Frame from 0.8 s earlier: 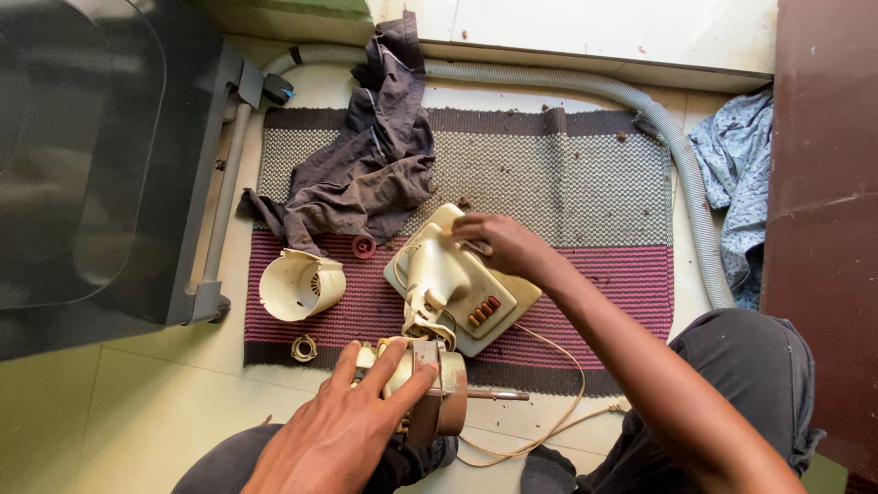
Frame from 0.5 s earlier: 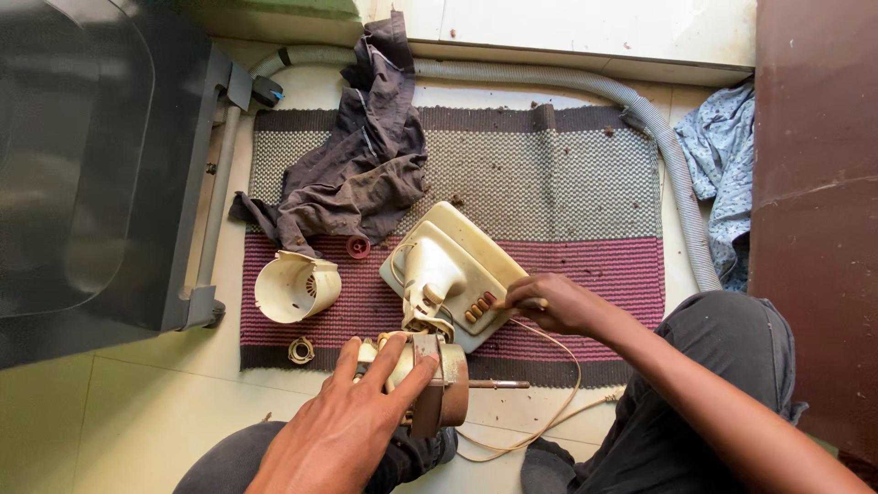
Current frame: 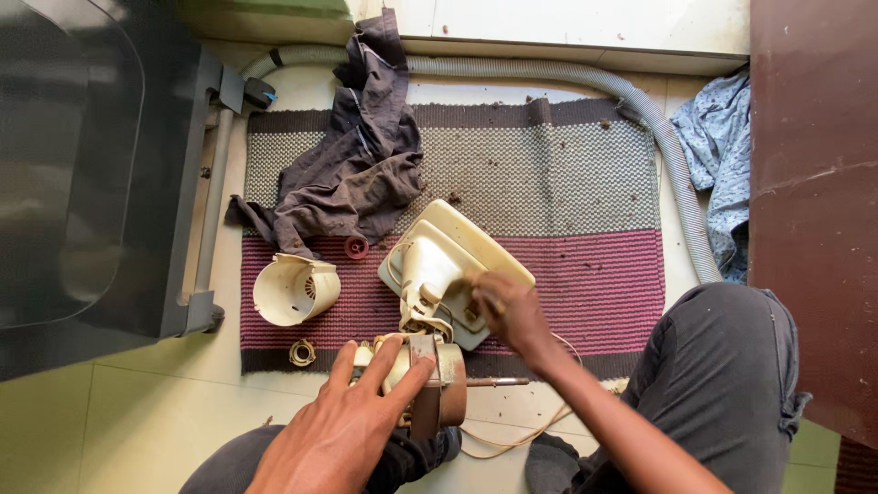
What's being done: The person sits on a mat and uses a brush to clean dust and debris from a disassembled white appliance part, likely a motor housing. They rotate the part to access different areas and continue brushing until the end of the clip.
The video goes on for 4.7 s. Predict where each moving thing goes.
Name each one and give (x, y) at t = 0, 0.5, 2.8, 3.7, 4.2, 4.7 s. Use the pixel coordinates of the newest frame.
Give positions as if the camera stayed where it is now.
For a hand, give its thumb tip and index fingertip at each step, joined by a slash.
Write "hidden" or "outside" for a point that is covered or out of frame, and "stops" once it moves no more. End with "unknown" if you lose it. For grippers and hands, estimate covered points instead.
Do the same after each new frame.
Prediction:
cream table fan body with exposed motor: (429, 309) (430, 305) (502, 343) stops
wooden-handled paintbrush: (483, 296) (497, 298) (536, 180) (542, 178) (523, 201) (543, 258)
left hand: (376, 428)/(427, 353) (369, 423)/(420, 361) (515, 453)/(506, 444) (514, 459)/(502, 446) unknown
right hand: (477, 296)/(469, 283) (489, 301)/(481, 294) (531, 199)/(538, 205) (525, 198)/(526, 196) (515, 225)/(514, 218) (537, 253)/(529, 247)

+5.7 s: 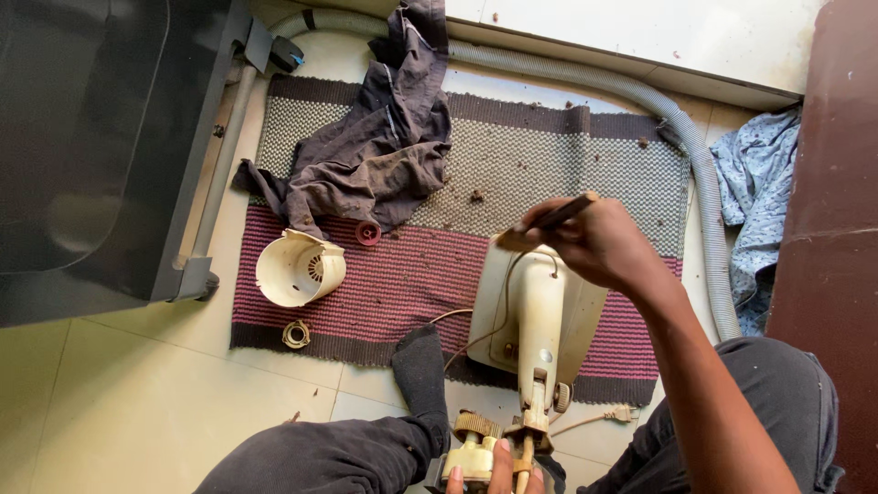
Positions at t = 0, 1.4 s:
cream table fan body with exposed motor: (538, 354) (520, 335)
wooden-handled paintbrush: (546, 222) (603, 239)
left hand: (538, 478)/(531, 464) (530, 483)/(544, 437)
right hand: (535, 239)/(523, 231) (590, 250)/(586, 244)

